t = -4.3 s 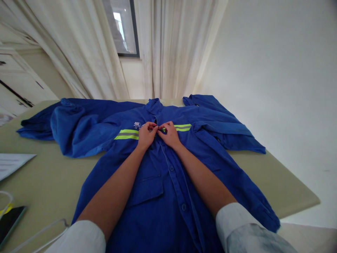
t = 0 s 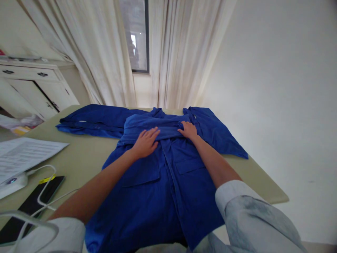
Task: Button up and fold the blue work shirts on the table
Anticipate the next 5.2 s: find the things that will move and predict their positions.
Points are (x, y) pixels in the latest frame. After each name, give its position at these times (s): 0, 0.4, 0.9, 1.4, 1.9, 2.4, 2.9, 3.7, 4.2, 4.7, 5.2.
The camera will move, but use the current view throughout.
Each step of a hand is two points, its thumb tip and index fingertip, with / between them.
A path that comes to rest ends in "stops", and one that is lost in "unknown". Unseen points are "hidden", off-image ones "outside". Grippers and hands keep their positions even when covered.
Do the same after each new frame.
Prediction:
blue work shirt with reflective stripes: (162, 158) (163, 163) (166, 165) (165, 163) (164, 157) (162, 158) (163, 155) (164, 163) (165, 163) (163, 136) (154, 137)
left hand: (156, 144)/(160, 133) (169, 218)/(174, 188) (137, 245)/(146, 216) (158, 179)/(156, 161) (159, 126)/(155, 131) (154, 115)/(152, 114) (155, 124)/(159, 125) (116, 246)/(137, 230) unknown
right hand: (180, 126)/(181, 121) (189, 129)/(190, 122) (217, 214)/(200, 200) (198, 166)/(198, 149) (173, 133)/(176, 132) unknown

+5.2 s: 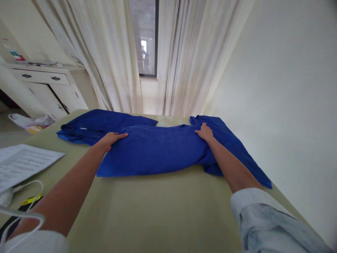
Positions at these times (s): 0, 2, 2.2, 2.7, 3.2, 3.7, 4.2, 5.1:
blue work shirt with reflective stripes: (157, 149) (144, 172) (147, 174) (139, 168) (139, 166) (145, 163) (141, 166) (141, 183)
left hand: (129, 134)/(124, 135) (111, 146)/(105, 151) (110, 149)/(103, 151) (107, 144)/(99, 146) (122, 140)/(120, 141) (124, 143)/(125, 134) (134, 149)/(130, 139) (115, 152)/(115, 157)
right hand: (194, 130)/(200, 125) (200, 150)/(197, 148) (204, 146)/(207, 143) (177, 141)/(181, 134) (174, 138)/(173, 139) (175, 129)/(174, 129) (136, 157)/(137, 143) (195, 166)/(191, 170)

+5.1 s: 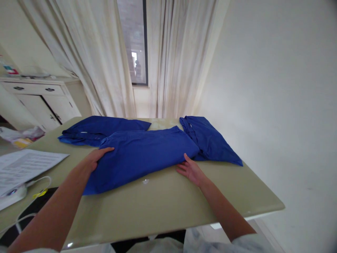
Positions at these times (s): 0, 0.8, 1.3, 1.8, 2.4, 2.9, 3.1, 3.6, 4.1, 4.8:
blue work shirt with reflective stripes: (141, 156) (204, 133) (206, 137) (199, 137) stops
dark blue work shirt with reflective stripes: (99, 129) (99, 129) (106, 129) (135, 146) (145, 149) (143, 138) (143, 142) (140, 152) (137, 161) (148, 170)
left hand: (116, 147)/(116, 153) (220, 171)/(206, 155) (138, 145)/(130, 136) (174, 166)/(170, 153) (108, 154)/(102, 152) (106, 120)/(97, 114) (115, 142)/(105, 138) (117, 168)/(118, 170) (207, 213)/(211, 201) (117, 191)/(118, 184)
right hand: (183, 153)/(180, 157) (212, 111)/(223, 107) (192, 135)/(195, 132) (167, 142)/(172, 137) (184, 146)/(184, 138) (182, 113)/(187, 111) (177, 142)/(181, 136) (190, 153)/(187, 142) (158, 99)/(153, 95) (168, 128)/(166, 124)

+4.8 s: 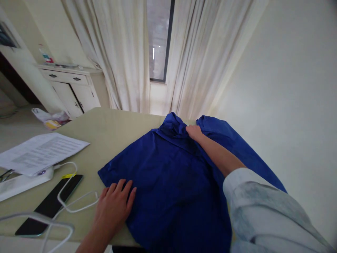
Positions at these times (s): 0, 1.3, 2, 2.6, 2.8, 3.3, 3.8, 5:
dark blue work shirt with reflective stripes: (171, 179) (173, 174) (171, 168) (176, 166) (176, 166) (174, 169) (176, 171) (171, 162)
right hand: (187, 131)/(185, 126) (211, 133)/(219, 122) (178, 132)/(178, 132) (181, 209)/(179, 198) (184, 214)/(183, 200) outside/(185, 238) (196, 235)/(201, 239) (171, 129)/(174, 129)

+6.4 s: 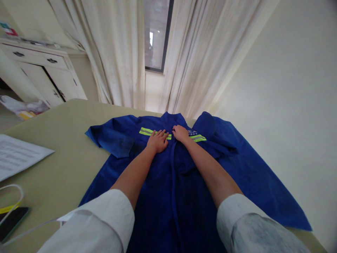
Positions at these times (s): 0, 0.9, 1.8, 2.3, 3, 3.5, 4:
dark blue work shirt with reflective stripes: (171, 176) (169, 176) (169, 176) (170, 176) (172, 172) (174, 183) (174, 199)
left hand: (167, 140)/(168, 133) (167, 140)/(168, 133) (167, 140)/(168, 133) (167, 140)/(169, 132) (169, 137)/(176, 134) (176, 140)/(175, 133) (175, 160)/(173, 149)
right hand: (173, 131)/(172, 130) (173, 132)/(173, 129) (172, 132)/(173, 129) (173, 132)/(172, 132) (175, 135)/(174, 136) (176, 177)/(175, 178) (172, 199)/(171, 195)

